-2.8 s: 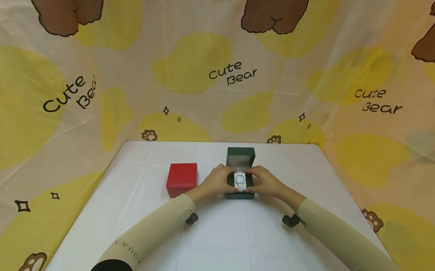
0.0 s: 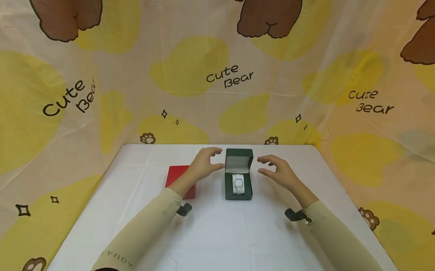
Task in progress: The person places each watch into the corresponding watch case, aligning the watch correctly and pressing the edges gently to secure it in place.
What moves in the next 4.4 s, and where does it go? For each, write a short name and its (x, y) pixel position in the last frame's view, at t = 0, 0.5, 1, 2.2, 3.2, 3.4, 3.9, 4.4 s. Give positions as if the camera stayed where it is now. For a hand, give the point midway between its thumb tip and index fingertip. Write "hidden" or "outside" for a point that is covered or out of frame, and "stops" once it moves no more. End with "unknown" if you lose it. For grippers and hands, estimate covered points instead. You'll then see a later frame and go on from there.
left hand: (221, 158) (224, 154) (226, 152) (227, 156) (227, 163) (227, 164) (227, 166) (227, 169)
right hand: (256, 166) (254, 156) (250, 154) (249, 156) (250, 164) (250, 165) (250, 167) (251, 170)

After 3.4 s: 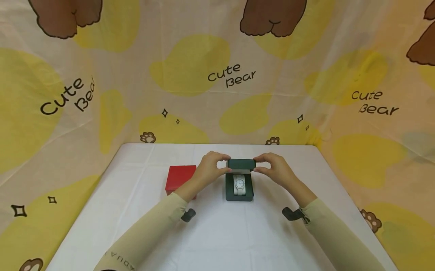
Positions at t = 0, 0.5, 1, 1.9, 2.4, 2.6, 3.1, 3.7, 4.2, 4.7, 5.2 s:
left hand: (229, 164) (229, 167) (229, 170) (229, 170) (228, 171) (228, 172) (228, 174) (228, 178) (227, 182) (227, 187) (227, 190)
right hand: (252, 165) (252, 168) (253, 171) (252, 172) (251, 172) (251, 174) (252, 176) (251, 180) (251, 184) (252, 189) (252, 191)

